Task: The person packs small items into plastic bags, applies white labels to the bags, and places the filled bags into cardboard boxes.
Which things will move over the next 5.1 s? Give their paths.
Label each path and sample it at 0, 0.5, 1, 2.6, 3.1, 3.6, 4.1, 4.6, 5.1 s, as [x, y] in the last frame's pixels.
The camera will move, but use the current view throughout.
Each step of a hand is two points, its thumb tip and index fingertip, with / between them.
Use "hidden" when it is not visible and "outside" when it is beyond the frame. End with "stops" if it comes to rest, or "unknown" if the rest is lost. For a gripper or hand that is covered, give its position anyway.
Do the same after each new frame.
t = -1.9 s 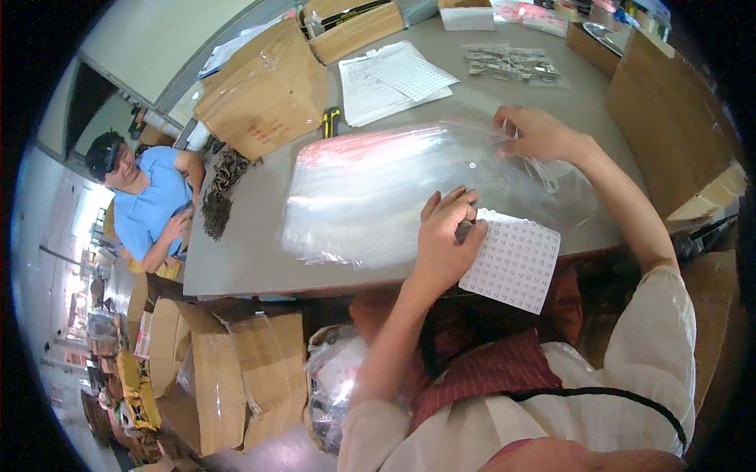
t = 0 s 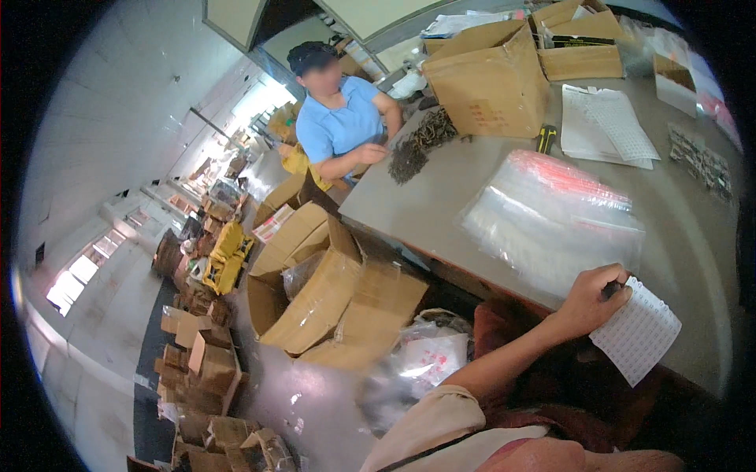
white sheet of number stickers: [635, 330] [631, 335] [633, 338] [632, 359] [632, 357] [633, 348] [625, 366] stops
small bunch of clear zip bags: hidden hidden hidden [613, 264] [617, 255] [640, 258] [650, 269] stops
left hand: [627, 292]/[619, 287] [627, 292]/[620, 283] [627, 296]/[624, 285] [629, 319]/[629, 306] [630, 319]/[629, 307] [627, 308]/[623, 299] [627, 324]/[624, 313] [626, 326]/[624, 316] [622, 323]/[617, 312]

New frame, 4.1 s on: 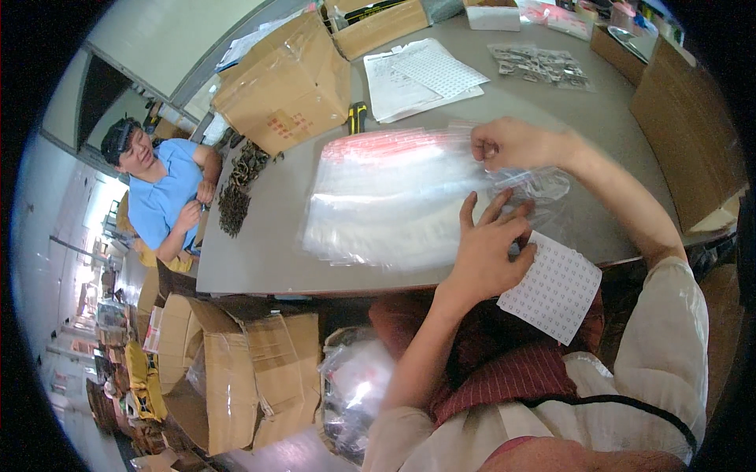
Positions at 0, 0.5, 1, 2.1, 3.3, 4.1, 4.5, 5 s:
white sheet of number stickers: [552, 288] [550, 289] [548, 288] [538, 254] [549, 264] stops
small bunch of clear zip bags: hidden hidden hidden hidden [478, 189] [466, 199] [476, 182] [505, 183]
left hand: [529, 249]/[519, 242] [530, 252]/[521, 244] [523, 251]/[512, 245] [494, 232]/[485, 228] [516, 231]/[506, 227] [521, 234]/[516, 206] [513, 232]/[505, 222] [517, 234]/[506, 229]
right hand: [492, 169]/[486, 158] [528, 184]/[531, 161] [524, 155]/[520, 142] unknown

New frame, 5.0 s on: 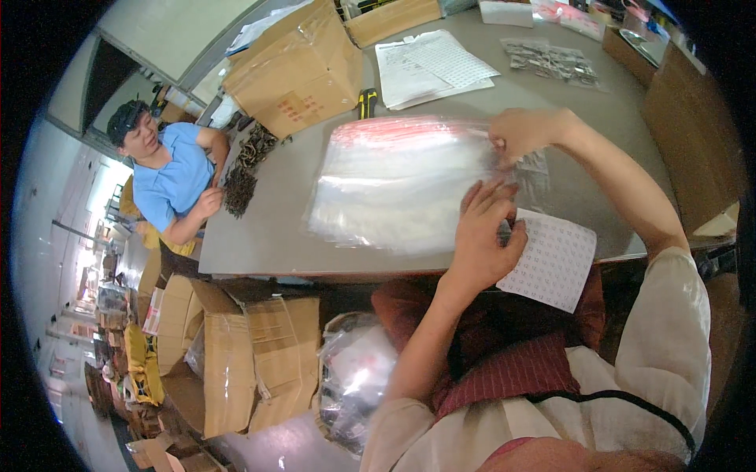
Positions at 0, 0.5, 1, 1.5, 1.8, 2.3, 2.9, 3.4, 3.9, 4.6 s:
white sheet of number stickers: [548, 260] [549, 261] [549, 261] [544, 258] [540, 254] [540, 251] [547, 233] [524, 239] [522, 238] [534, 248]
small bunch of clear zip bags: [510, 176] [527, 183] [526, 176] [511, 171] [594, 99] hidden hidden hidden hidden hidden
left hand: [521, 225]/[510, 220] [522, 226]/[512, 220] [521, 222]/[513, 220] [515, 220]/[504, 219] [500, 219]/[493, 220] [503, 221]/[503, 206] [501, 209]/[496, 209] [506, 210]/[500, 206] [504, 211]/[501, 208] [521, 220]/[514, 205]
right hand: [506, 165]/[506, 148] [473, 165]/[469, 155] [525, 156]/[515, 118] [521, 131]/[517, 117] [638, 93]/[633, 84] unknown

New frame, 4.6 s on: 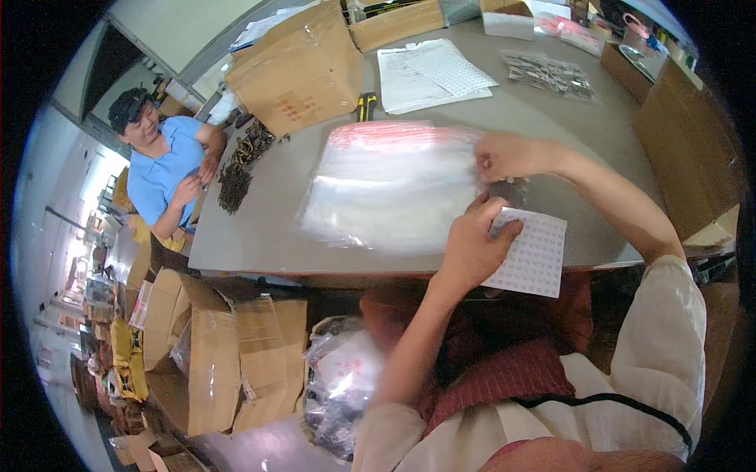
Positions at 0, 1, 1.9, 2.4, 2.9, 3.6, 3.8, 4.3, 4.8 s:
white sheet of number stickers: [526, 253] [533, 267] [531, 274] [532, 272] [508, 280] [493, 284] [486, 282] [479, 274] [483, 251]
small bunch of clear zip bags: [490, 189] [530, 188] [531, 190] [522, 190] [509, 192] [541, 181] [596, 164] hidden hidden
left hand: [513, 225]/[507, 211] [520, 235]/[518, 209] [526, 242]/[522, 226] [519, 241]/[516, 230] [497, 246]/[491, 231] [486, 249]/[484, 233] [482, 252]/[476, 233] [470, 245]/[466, 228] [470, 225]/[464, 197]
right hand: [485, 181]/[489, 169] [482, 164]/[479, 152] [554, 176]/[549, 139] [532, 173]/[531, 156] [526, 164]/[510, 136] [573, 148]/[568, 147] [635, 140]/[631, 137] unknown

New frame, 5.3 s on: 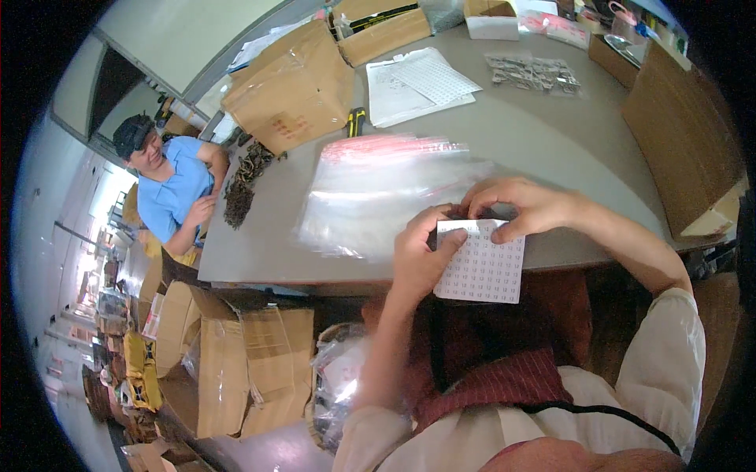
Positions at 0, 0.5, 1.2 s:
white sheet of number stickers: [480, 261] [480, 250] [452, 243]
left hand: [462, 231]/[455, 219] [456, 228]/[448, 213] [419, 222]/[412, 227]
right hand: [496, 241]/[476, 219] [464, 171]/[454, 141] [463, 233]/[446, 208]

